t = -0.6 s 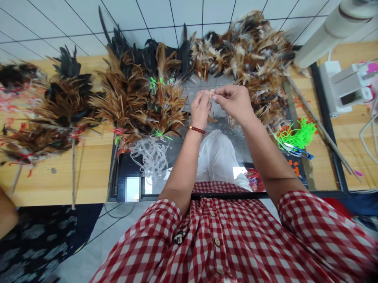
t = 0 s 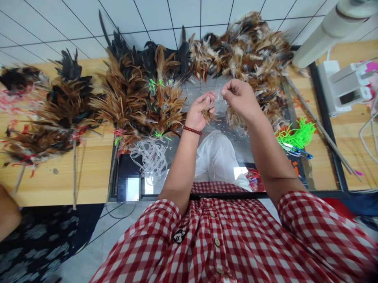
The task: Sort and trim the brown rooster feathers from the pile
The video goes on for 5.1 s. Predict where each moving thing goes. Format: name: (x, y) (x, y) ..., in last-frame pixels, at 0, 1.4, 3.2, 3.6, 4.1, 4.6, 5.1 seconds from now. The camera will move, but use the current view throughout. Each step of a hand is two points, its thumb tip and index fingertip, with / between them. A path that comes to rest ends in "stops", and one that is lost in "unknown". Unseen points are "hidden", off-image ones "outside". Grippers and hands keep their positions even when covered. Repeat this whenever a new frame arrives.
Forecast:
small bunch of brown feathers: (209, 112) (213, 113) (216, 103) (217, 104) (220, 103) (222, 107) (223, 110)
left hand: (210, 92)/(211, 99) (214, 92)/(210, 107) (218, 94)/(213, 78) (219, 95)/(217, 91) (223, 95)/(220, 102) (225, 104)/(221, 103) (229, 104)/(223, 109)
right hand: (216, 89)/(220, 95) (220, 78)/(226, 89) (212, 89)/(217, 97) (212, 92)/(216, 96) (217, 95)/(218, 95) (216, 96)/(219, 96) (219, 90)/(224, 89)

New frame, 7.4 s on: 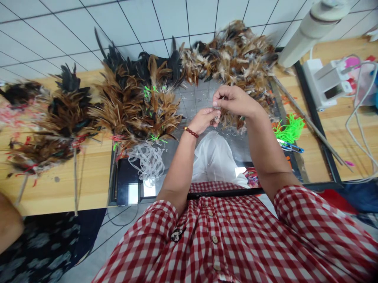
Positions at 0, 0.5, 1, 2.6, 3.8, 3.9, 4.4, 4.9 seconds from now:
small bunch of brown feathers: (216, 116) (215, 111) (211, 107) (210, 104) (213, 104) (212, 103) (205, 102) (203, 90)
left hand: (228, 107)/(218, 117) (220, 99)/(213, 113) (210, 93)/(211, 107) (213, 96)/(212, 102) unknown
right hand: (209, 105)/(215, 106) (209, 98)/(213, 100) (208, 103)/(211, 106) (207, 92)/(215, 97) (208, 89)/(216, 94) (213, 80)/(220, 89) (200, 102)/(207, 100) (206, 101)/(203, 103)

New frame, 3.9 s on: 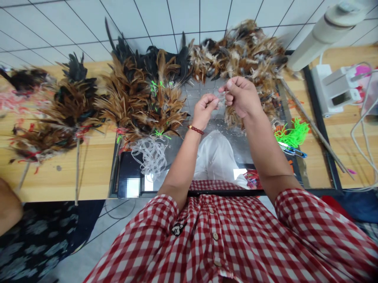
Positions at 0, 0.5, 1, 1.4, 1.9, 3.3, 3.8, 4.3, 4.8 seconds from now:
small bunch of brown feathers: (218, 102) (211, 101) (210, 88) (207, 95) (210, 97) (213, 98) (213, 96) (212, 99) (211, 101)
left hand: (221, 97)/(216, 101) (208, 92)/(209, 95) (207, 89)/(205, 95) (204, 87)/(202, 97) (209, 93)/(205, 99) (215, 96)/(213, 102) (216, 99)/(210, 99) (213, 94)/(205, 99) (210, 96)/(207, 100)
right hand: (222, 79)/(227, 88) (207, 100)/(213, 99) (213, 100)/(209, 102) (212, 104)/(206, 105) unknown

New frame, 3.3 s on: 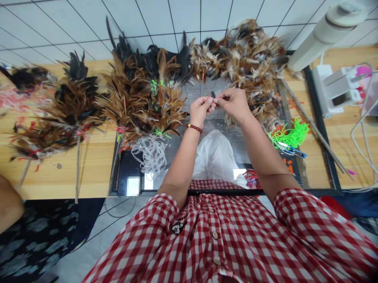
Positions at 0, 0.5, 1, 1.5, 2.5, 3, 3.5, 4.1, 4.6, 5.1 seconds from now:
small bunch of brown feathers: (214, 97) (214, 95) (212, 98) (211, 101) (212, 100) (210, 97) (211, 95) (209, 85) (211, 84) (162, 113)
left hand: (216, 96)/(214, 101) (217, 98)/(210, 99) (214, 94)/(205, 98) (210, 95)/(208, 99) (210, 92)/(205, 97) (201, 97)/(193, 100) (201, 94)/(197, 99) (210, 95)/(205, 97) (208, 95)/(205, 95) (154, 129)/(156, 128)
right hand: (212, 98)/(215, 102) (213, 99)/(218, 103) (211, 96)/(210, 93) (206, 98)/(211, 102) (210, 89)/(215, 96) (213, 99)/(217, 104) (214, 97)/(218, 101) (210, 99)/(215, 99) (224, 83)/(226, 87) (248, 68)/(249, 70)

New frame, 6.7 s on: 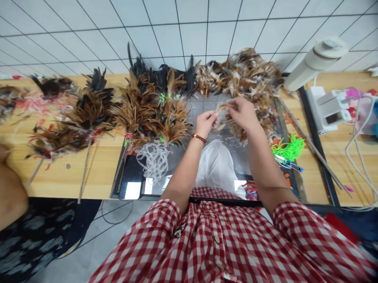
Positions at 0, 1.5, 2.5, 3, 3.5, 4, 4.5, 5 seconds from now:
small bunch of brown feathers: (222, 111) (220, 111) (214, 106) (217, 109) (207, 104) (217, 110) (210, 103) (225, 115)
right hand: (223, 108)/(225, 107) (226, 114)/(222, 117) (215, 108)/(217, 109) (222, 111)/(219, 114) (221, 125)/(217, 126) (224, 113)/(219, 114) (230, 126)/(230, 127) (227, 119)/(225, 119)

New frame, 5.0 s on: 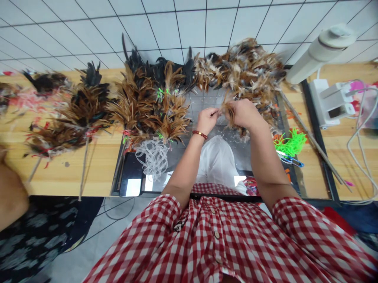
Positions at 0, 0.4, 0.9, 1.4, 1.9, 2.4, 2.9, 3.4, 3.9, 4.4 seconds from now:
small bunch of brown feathers: (225, 110) (205, 94) (222, 106) (205, 95) (202, 94) (202, 95) (199, 95) (204, 97) (203, 94) (208, 97)
left hand: (220, 113)/(222, 117) (209, 106)/(210, 109) (221, 113)/(221, 115) (210, 104)/(211, 106) (207, 102)/(208, 105) (209, 103)/(210, 105) (208, 102)/(209, 103) (214, 102)/(214, 105) (210, 103)/(210, 104) (212, 105)/(212, 108)
right hand: (227, 115)/(225, 114) (230, 113)/(225, 114) (225, 110)/(219, 111) (234, 121)/(233, 120) (227, 106)/(225, 102) (218, 110)/(217, 110) (223, 112)/(221, 113) (215, 102)/(215, 103) (219, 107)/(214, 105) (220, 109)/(219, 110)

